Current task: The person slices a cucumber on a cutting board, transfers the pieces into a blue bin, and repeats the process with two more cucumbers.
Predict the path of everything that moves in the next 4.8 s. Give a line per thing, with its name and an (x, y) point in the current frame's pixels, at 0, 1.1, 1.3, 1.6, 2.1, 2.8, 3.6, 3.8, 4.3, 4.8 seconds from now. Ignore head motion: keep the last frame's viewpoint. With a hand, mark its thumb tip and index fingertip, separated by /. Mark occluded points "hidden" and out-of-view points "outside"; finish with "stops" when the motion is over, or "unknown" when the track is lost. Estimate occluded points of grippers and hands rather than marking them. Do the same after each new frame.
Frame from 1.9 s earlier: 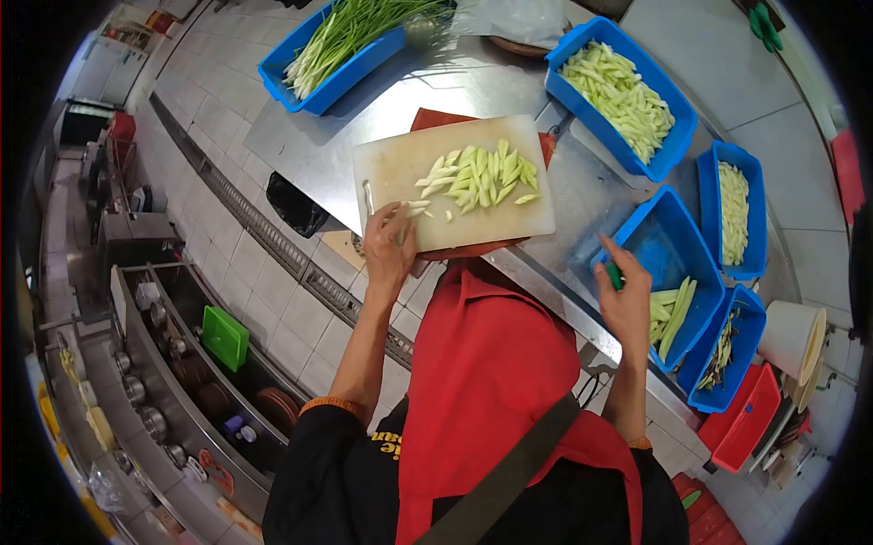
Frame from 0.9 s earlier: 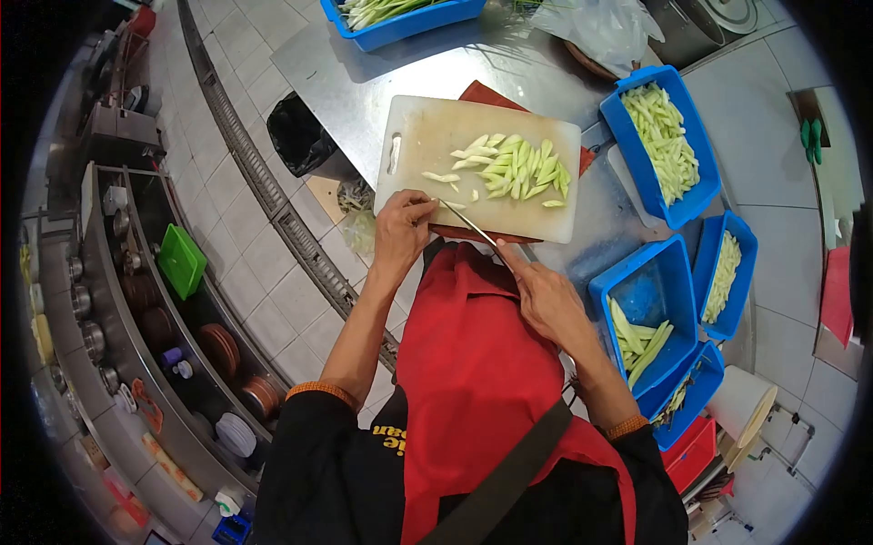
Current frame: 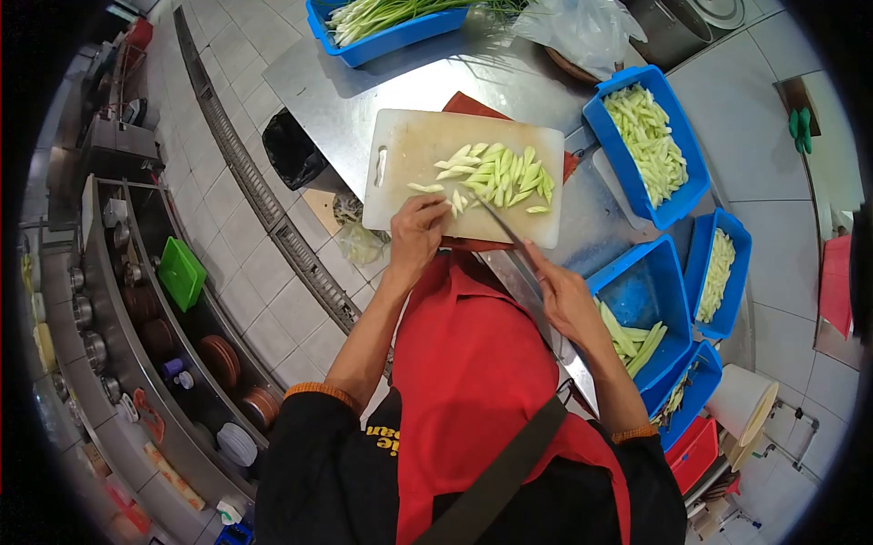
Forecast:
green-handled knife: (516, 238) (457, 237) (456, 236) (456, 237) (510, 266) (568, 220) (680, 194) (664, 193) (678, 316) (647, 326)
white cutting board: (465, 177) (465, 177) (465, 177) (465, 177) (465, 177) (461, 178) (656, 93) (666, 106) (490, 121) (455, 167)
pile of cucumber slices: (501, 174) (501, 174) (501, 174) (501, 174) (501, 174) (486, 173) (651, 145) stops
left hand: (436, 216)/(444, 202) (417, 202)/(416, 200) (416, 199)/(418, 201) (416, 199)/(418, 200) (420, 191)/(415, 183) (361, 170)/(359, 167) (700, 99)/(681, 75) (695, 83)/(682, 65) (365, 100)/(373, 79) (370, 152)/(367, 134)
right hand: (543, 280)/(527, 239) (486, 278)/(472, 235) (487, 285)/(469, 236) (485, 283)/(464, 234) (532, 298)/(526, 264) (546, 244)/(565, 221) (700, 189)/(688, 162) (675, 189)/(665, 172) (668, 327)/(684, 312) (669, 324)/(688, 313)

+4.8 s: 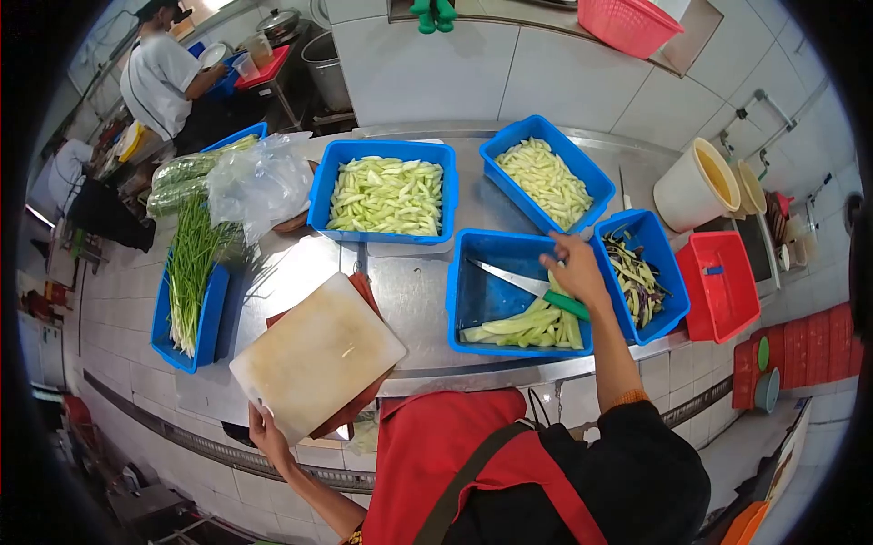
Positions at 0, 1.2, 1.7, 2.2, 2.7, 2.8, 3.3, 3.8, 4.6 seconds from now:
right hand: (544, 269)/(549, 240) (558, 166)/(559, 157) (498, 182)/(506, 150) (542, 214)/(541, 186) (550, 219)/(543, 190) (554, 213)/(549, 189) (547, 197)/(549, 180) (550, 191)/(555, 172) (541, 223)/(546, 207)

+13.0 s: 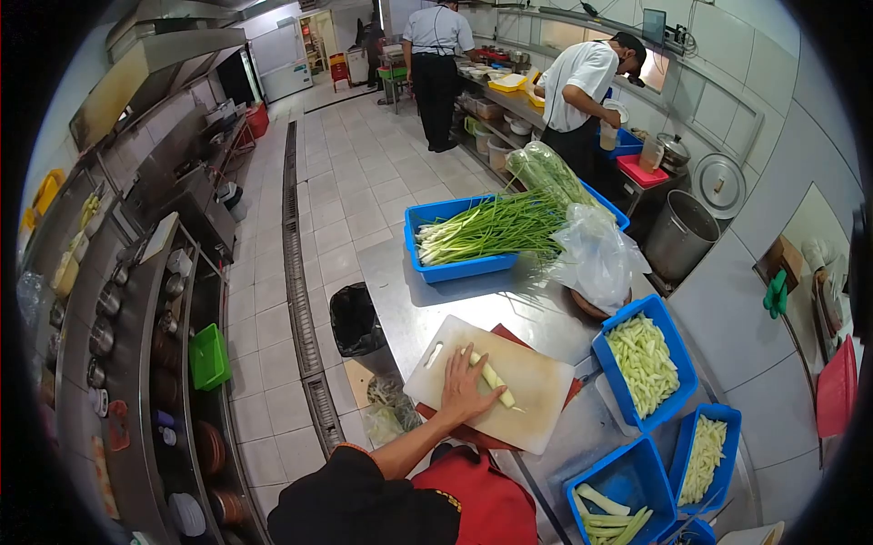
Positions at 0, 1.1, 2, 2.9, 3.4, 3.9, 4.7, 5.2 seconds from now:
green-handled knife: hidden (515, 435) (512, 415) (504, 410) (500, 408) (501, 411) (502, 400) (496, 409)
peeled cucumber: hidden (489, 374) (489, 374) (489, 383) (490, 382) (491, 383) (494, 394) (502, 397)

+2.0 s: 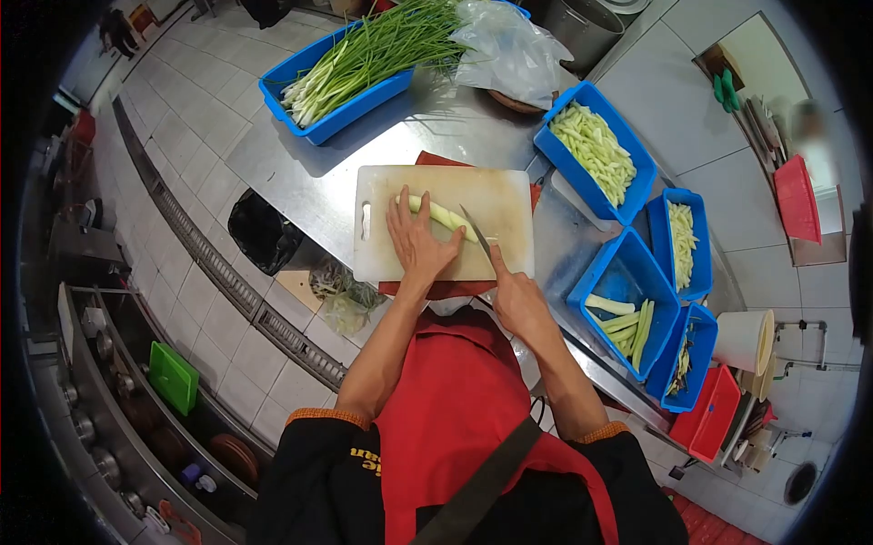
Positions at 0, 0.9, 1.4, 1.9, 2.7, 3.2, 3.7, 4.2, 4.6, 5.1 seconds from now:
green-handled knife: (488, 251) (475, 248) (472, 248) (471, 250) (468, 237) (467, 250) (461, 251) (462, 249) (454, 239) (462, 256)
peeled cucumber: (441, 214) (447, 224) (448, 223) (448, 224) (458, 234) (469, 234) stops
left hand: (459, 230)/(427, 194) (455, 234)/(435, 207) (452, 233)/(438, 210) (453, 233)/(441, 211) (451, 238)/(446, 222) (449, 239)/(446, 226) (447, 236)/(444, 223) stops
right hand: (502, 292)/(500, 243) (483, 296)/(486, 247) (486, 300)/(488, 248) (482, 308)/(485, 258) (479, 285)/(481, 235) (473, 294)/(477, 245) (470, 299)/(474, 252) (480, 298)/(479, 252) (469, 296)/(472, 249) (482, 308)/(480, 257)

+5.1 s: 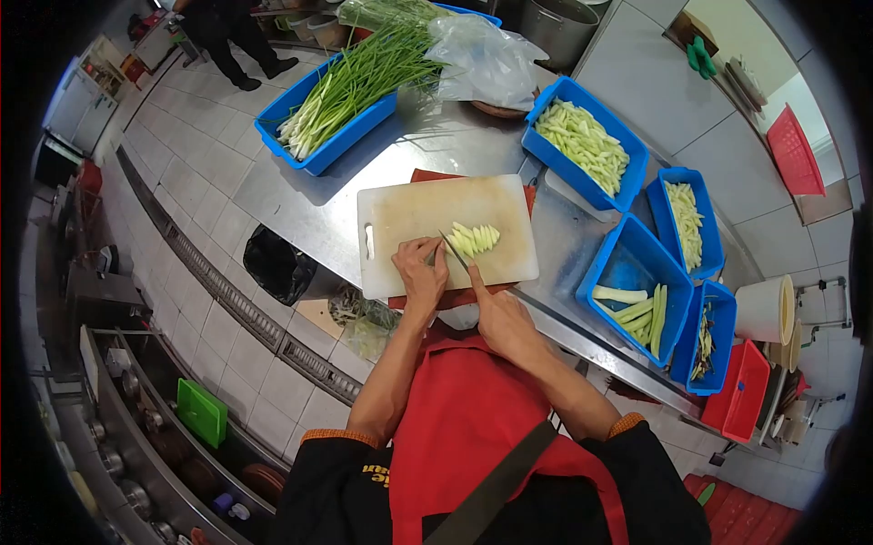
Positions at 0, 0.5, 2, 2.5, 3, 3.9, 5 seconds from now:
green-handled knife: (462, 263) (508, 288) (556, 237) (516, 292) (513, 291) (485, 284) (458, 269)
peeled cucumber: (471, 240) (473, 236) (485, 210) stops
peeled cucumber: (619, 294) (619, 294) (484, 246) (436, 263) (444, 263) stops
left hand: (442, 245)/(439, 239) (461, 253)/(446, 232) (478, 264)/(476, 250) (437, 262)/(391, 234) (457, 265)/(391, 238) (455, 264)/(393, 240) (440, 265)/(399, 242)
right hand: (488, 312)/(480, 262) (531, 316)/(523, 287) (533, 264)/(534, 258) (542, 326)/(526, 290) (545, 325)/(522, 289) (514, 330)/(500, 284) (483, 318)/(472, 272)

